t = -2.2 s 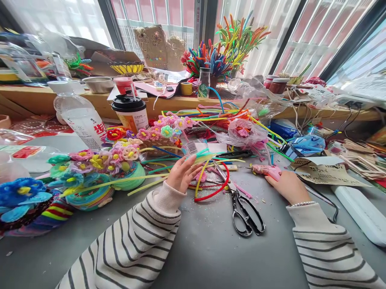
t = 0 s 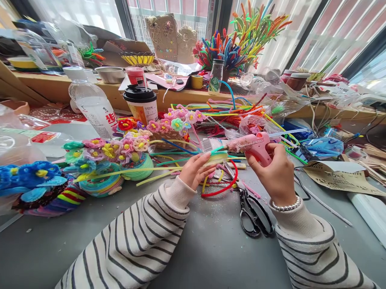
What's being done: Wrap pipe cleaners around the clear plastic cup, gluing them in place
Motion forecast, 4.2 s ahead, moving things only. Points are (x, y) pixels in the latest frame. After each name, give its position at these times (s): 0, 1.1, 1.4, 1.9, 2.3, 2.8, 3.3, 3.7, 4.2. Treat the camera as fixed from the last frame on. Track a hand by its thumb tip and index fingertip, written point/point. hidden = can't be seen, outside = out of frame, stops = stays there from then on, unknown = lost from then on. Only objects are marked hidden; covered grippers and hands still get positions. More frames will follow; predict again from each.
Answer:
pink hot glue gun: (255, 145) (257, 145) (257, 145) (257, 144) (258, 144) (260, 144) (262, 143) stops
right hand: (247, 155)/(263, 148) (248, 156)/(265, 151) (249, 156)/(266, 151) (250, 155)/(266, 151) (251, 155)/(266, 152) (253, 155)/(267, 153) (254, 155)/(268, 153) stops

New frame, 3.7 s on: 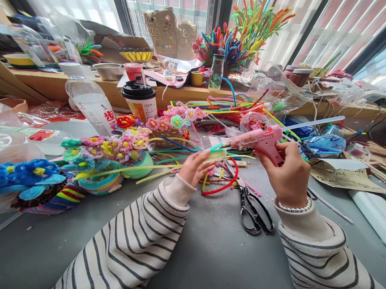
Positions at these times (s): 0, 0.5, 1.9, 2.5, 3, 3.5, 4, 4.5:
clear plastic cup wrapped with pipe cleaners: (215, 149) (215, 149) (214, 148) (214, 148) (215, 145) (216, 146) (218, 150) (224, 156)
pink hot glue gun: (264, 140) (265, 141) (264, 141) (265, 141) (278, 143) (283, 173) (280, 175) hidden
left hand: (209, 151)/(205, 152) (209, 151)/(205, 152) (209, 151)/(204, 152) (210, 152)/(202, 151) (208, 150)/(202, 148) (209, 150)/(202, 150) (215, 156)/(205, 148) (222, 160)/(211, 150)
right hand: (256, 152)/(272, 150) (255, 153)/(272, 149) (256, 154)/(271, 151) (257, 153)/(273, 150) (268, 153)/(287, 150) (280, 177)/(287, 177) (273, 153)/(271, 150) (232, 152)/(233, 162)

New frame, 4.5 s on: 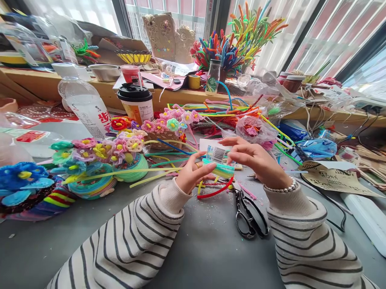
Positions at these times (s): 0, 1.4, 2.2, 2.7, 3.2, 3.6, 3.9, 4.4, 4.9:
clear plastic cup wrapped with pipe cleaners: (219, 160) (220, 162) (220, 163) (219, 163) (219, 163) (219, 163) (217, 156) (210, 153) (210, 153)
left hand: (217, 164)/(207, 154) (218, 164)/(207, 155) (218, 163)/(209, 156) (217, 163)/(208, 156) (217, 163)/(208, 156) (217, 164)/(208, 156) (214, 160)/(206, 154) (209, 156)/(202, 150) (208, 156)/(203, 150)
right hand: (227, 156)/(228, 166) (228, 175)/(226, 174) (231, 174)/(227, 174) (230, 174)/(227, 174) (231, 173)/(227, 173) (230, 173)/(227, 173) (227, 168)/(224, 168) (218, 164)/(215, 162) (216, 164)/(213, 163)

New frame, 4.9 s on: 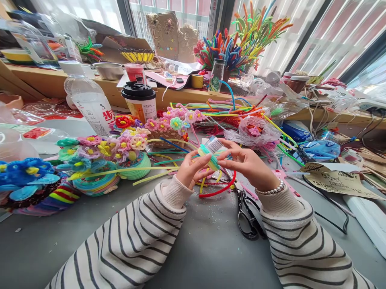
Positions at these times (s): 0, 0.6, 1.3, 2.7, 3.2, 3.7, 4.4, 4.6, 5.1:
left hand: (211, 155)/(205, 149) (211, 154)/(206, 152) (214, 157)/(207, 154) (214, 156)/(206, 153) (213, 156)/(206, 153) (213, 156)/(205, 153) (212, 155)/(204, 153) (211, 152)/(205, 152) (199, 146)/(204, 148)

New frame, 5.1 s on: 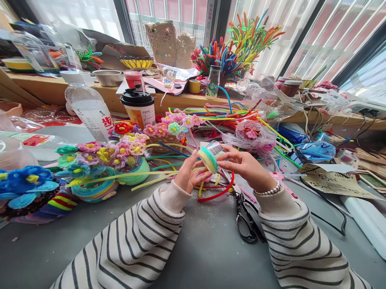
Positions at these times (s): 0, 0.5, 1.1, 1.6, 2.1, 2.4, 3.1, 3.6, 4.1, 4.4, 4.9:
clear plastic cup wrapped with pipe cleaners: (212, 157) (213, 156) (212, 157) (211, 157) (210, 158) (210, 158) (212, 158) (222, 156) (229, 150) (237, 146) (247, 141)
left hand: (196, 150)/(202, 152) (181, 147)/(202, 154) (182, 150)/(199, 155) (181, 148)/(198, 156) (183, 149)/(198, 156) (183, 149)/(199, 156) (188, 150)/(197, 156) (205, 160)/(205, 161) (225, 189)/(223, 188) (216, 236)/(216, 237) (215, 172)/(213, 183)
right hand: (218, 165)/(213, 162) (219, 163)/(214, 160) (217, 162)/(213, 161) (216, 162)/(212, 162) (215, 163)/(212, 162) (215, 162)/(212, 162) (222, 151)/(213, 156) (228, 147)/(221, 153) (236, 142)/(228, 146) (245, 137)/(236, 140) (259, 132)/(250, 134)

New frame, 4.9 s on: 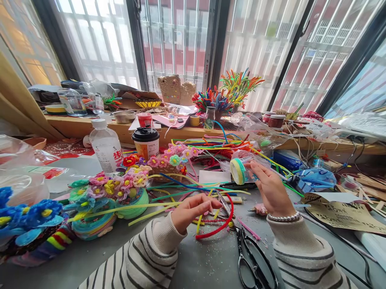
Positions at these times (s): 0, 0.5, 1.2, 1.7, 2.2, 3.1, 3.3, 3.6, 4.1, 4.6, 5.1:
clear plastic cup wrapped with pipe cleaners: (242, 171) (239, 174) (206, 189) (204, 187) (206, 187) (210, 191) stops
left hand: (213, 204)/(211, 216) (207, 196)/(203, 186) (203, 189)/(206, 185) (209, 197)/(200, 177) (212, 203)/(199, 176) (215, 208)/(204, 176) stops
right hand: (251, 163)/(244, 165) (247, 165)/(240, 167) (217, 189)/(208, 192) (212, 190)/(207, 195) (212, 193)/(208, 196) (212, 197)/(207, 197) (214, 196)/(207, 195) (213, 196)/(208, 199) (213, 196)/(210, 201) (214, 196)/(208, 197) (214, 196)/(208, 194)

